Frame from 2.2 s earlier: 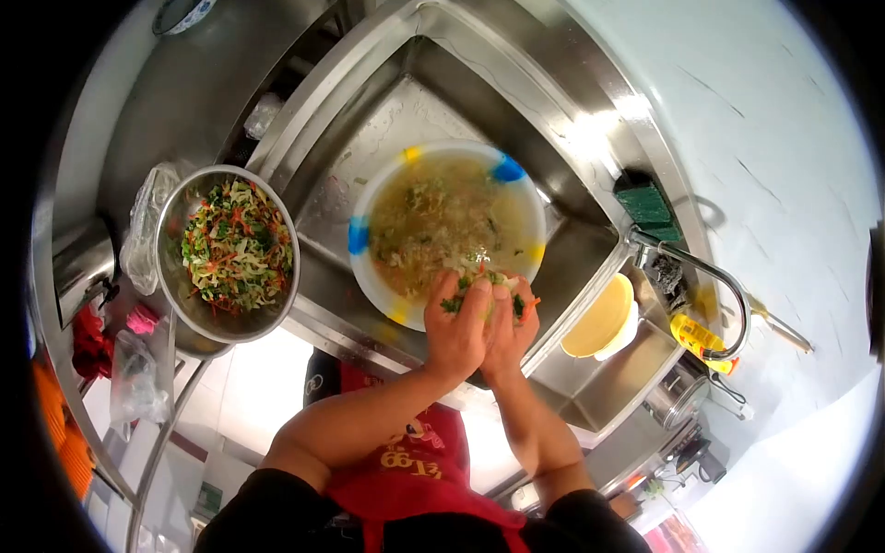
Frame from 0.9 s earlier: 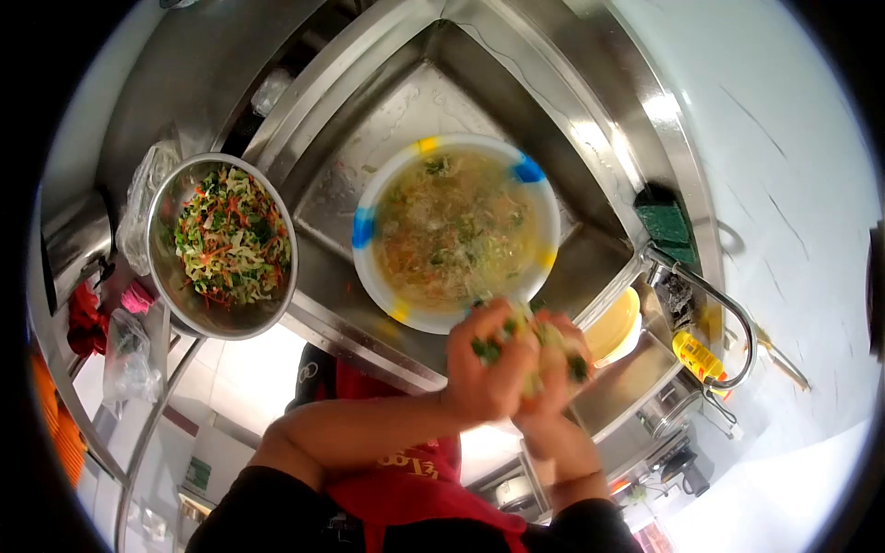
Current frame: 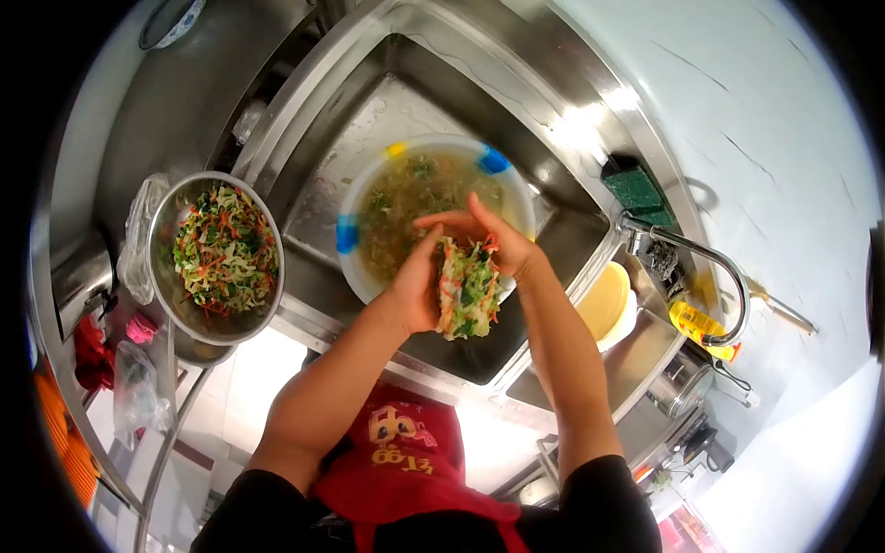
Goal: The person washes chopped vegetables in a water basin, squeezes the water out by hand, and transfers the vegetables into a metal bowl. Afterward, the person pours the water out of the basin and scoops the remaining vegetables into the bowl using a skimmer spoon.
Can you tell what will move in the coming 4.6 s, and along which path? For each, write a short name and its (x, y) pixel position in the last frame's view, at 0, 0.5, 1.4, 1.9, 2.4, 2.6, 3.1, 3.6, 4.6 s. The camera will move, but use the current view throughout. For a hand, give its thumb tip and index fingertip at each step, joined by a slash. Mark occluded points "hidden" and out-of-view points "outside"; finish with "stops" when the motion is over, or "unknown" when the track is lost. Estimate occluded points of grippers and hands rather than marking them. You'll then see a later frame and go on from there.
handful of chopped vegetables: (469, 288) (468, 279) (507, 331) (504, 342) (466, 277) (463, 291) (475, 266) (500, 330) (497, 354)
left hand: (446, 230)/(487, 244) (441, 236)/(466, 249) (514, 339)/(494, 339) (495, 343)/(486, 346) (437, 234)/(459, 244) (434, 231)/(479, 252) (422, 220)/(473, 238) (479, 314)/(487, 312) (490, 345)/(485, 347)
right hand: (473, 192)/(423, 227) (500, 270)/(481, 251) (504, 351)/(511, 338) (510, 367)/(513, 353) (488, 264)/(480, 256) (545, 266)/(495, 261) (533, 218)/(481, 215) (494, 344)/(500, 323) (504, 367)/(515, 355)

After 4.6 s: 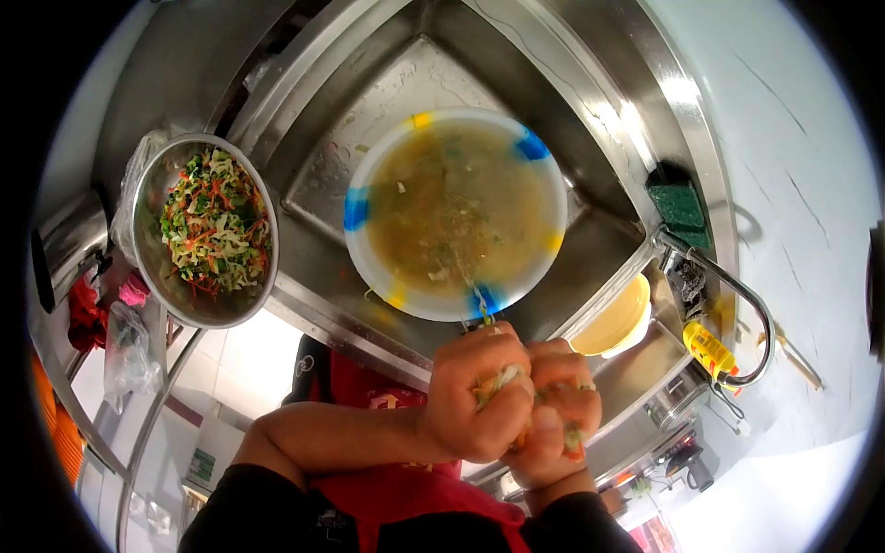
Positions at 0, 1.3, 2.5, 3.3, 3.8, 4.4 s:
handful of chopped vegetables: (523, 394) (505, 273) (153, 232) hidden hidden hidden
left hand: (516, 383)/(510, 385) (496, 252)/(496, 258) (140, 247)/(154, 237) (146, 268)/(140, 232) (164, 284)/(158, 249) (164, 272)/(164, 265)
right hand: (529, 409)/(544, 397) (518, 279)/(516, 276) (163, 250)/(178, 194) (202, 275)/(188, 233) (202, 300)/(194, 268) (266, 272)/(268, 258)

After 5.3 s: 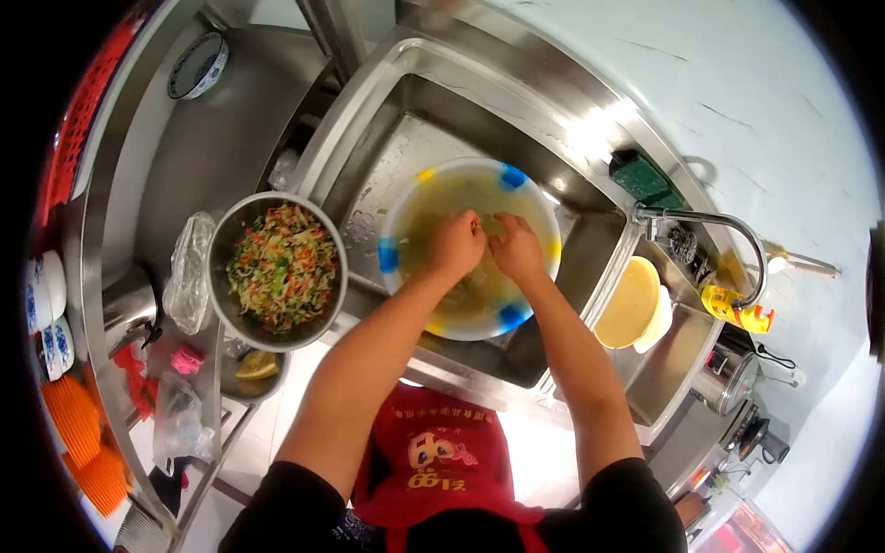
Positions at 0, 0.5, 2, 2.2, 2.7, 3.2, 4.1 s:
handful of chopped vegetables: hidden hidden (471, 275) (497, 282) hidden hidden hidden
left hand: (477, 229)/(473, 221) (472, 225)/(464, 210) (459, 253)/(485, 252) (482, 271)/(497, 259) (525, 290)/(519, 288) (520, 299)/(518, 307) (526, 299)/(519, 317)
right hand: (497, 234)/(498, 216) (485, 232)/(489, 217) (492, 298)/(501, 278) (528, 260)/(491, 262) (528, 283)/(517, 284) (540, 292)/(529, 302) (543, 305)/(541, 311)

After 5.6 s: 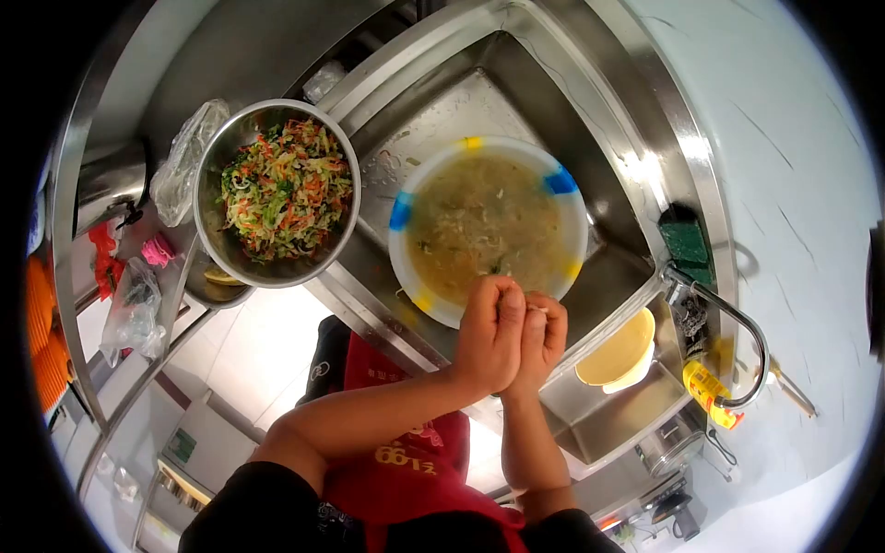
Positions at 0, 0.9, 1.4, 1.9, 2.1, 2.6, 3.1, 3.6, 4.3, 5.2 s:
handful of chopped vegetables: (528, 312) (553, 337) (572, 378) (574, 384) (528, 304) (515, 294) (531, 282) (547, 303) (573, 359) (451, 284)
left hand: (516, 296)/(518, 299) (556, 332)/(539, 348) (586, 400)/(564, 417) (594, 417)/(561, 426) (528, 265)/(533, 282) (501, 237)/(541, 254) (543, 305)/(545, 278) (551, 312)/(538, 316) (566, 366)/(535, 380) (450, 301)/(449, 285)
right hand: (532, 311)/(526, 305) (558, 344)/(552, 355) (554, 364)/(552, 367) (550, 344)/(550, 340) (546, 295)/(539, 290) (606, 285)/(585, 280) (571, 275)/(540, 246) (564, 295)/(549, 303) (585, 384)/(560, 362) (484, 266)/(473, 245)

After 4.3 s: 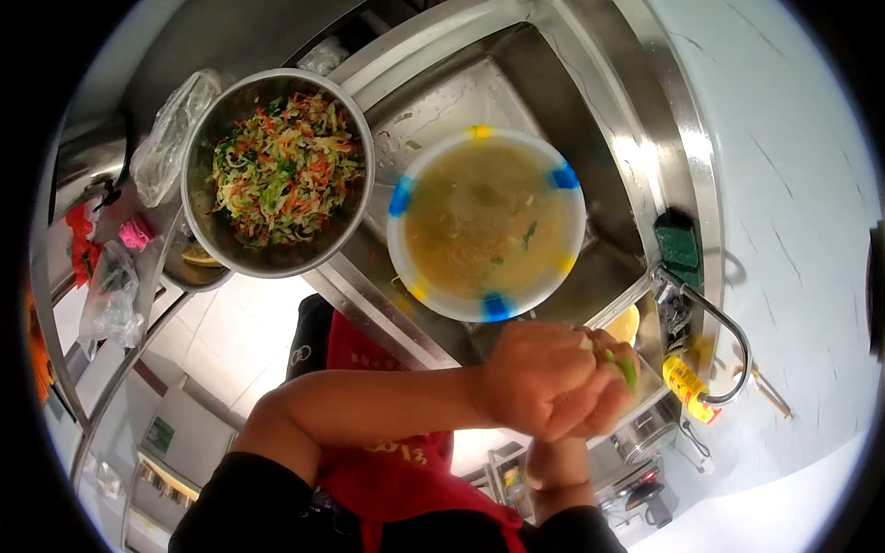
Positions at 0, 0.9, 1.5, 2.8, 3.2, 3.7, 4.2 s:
handful of chopped vegetables: (597, 362) (474, 283) (247, 138) hidden hidden hidden hidden
left hand: (595, 371)/(563, 383) (479, 302)/(470, 283) (224, 163)/(231, 145) (211, 207)/(213, 161) (245, 240)/(247, 223) (239, 224)/(237, 206) (393, 276)/(387, 262)
right hand: (608, 386)/(578, 363) (509, 267)/(495, 243) (252, 156)/(269, 151) (242, 212)/(224, 166) (272, 243)/(271, 230) (274, 241)/(275, 237) (474, 233)/(475, 219)

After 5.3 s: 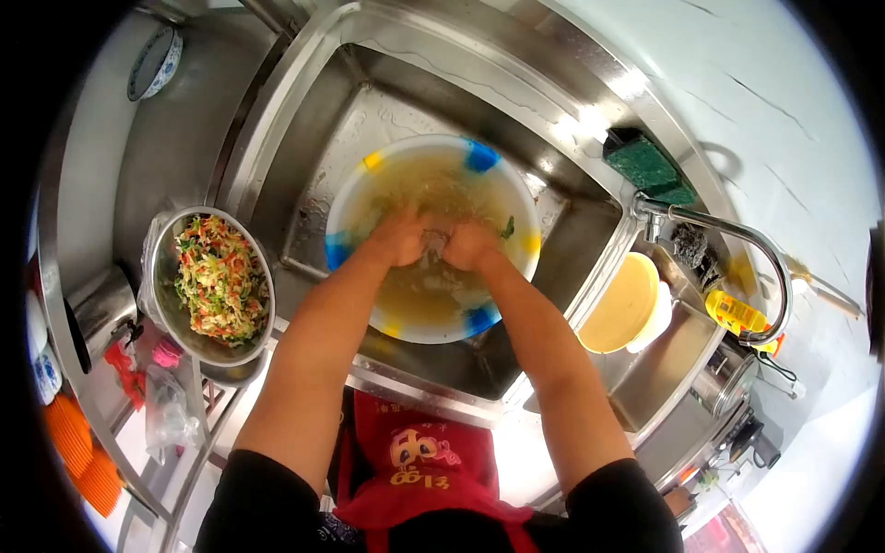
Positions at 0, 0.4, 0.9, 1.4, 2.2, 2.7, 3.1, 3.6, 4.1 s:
handful of chopped vegetables: hidden hidden hidden (412, 279) (422, 288) (429, 284) (449, 287) (465, 291) hidden
left hand: (425, 235)/(433, 210) (416, 262)/(415, 261) (411, 261)/(413, 270) (419, 253)/(432, 265) (414, 266)/(412, 272) (425, 249)/(450, 251) (458, 296)/(462, 269) (449, 286)/(455, 259) (436, 296)/(442, 276)
right hand: (445, 244)/(450, 231) (437, 268)/(438, 263) (414, 284)/(415, 267) (477, 233)/(480, 225) (427, 296)/(421, 283) (424, 325)/(432, 294) (476, 267)/(441, 262) (483, 263)/(456, 256) (437, 284)/(447, 287)

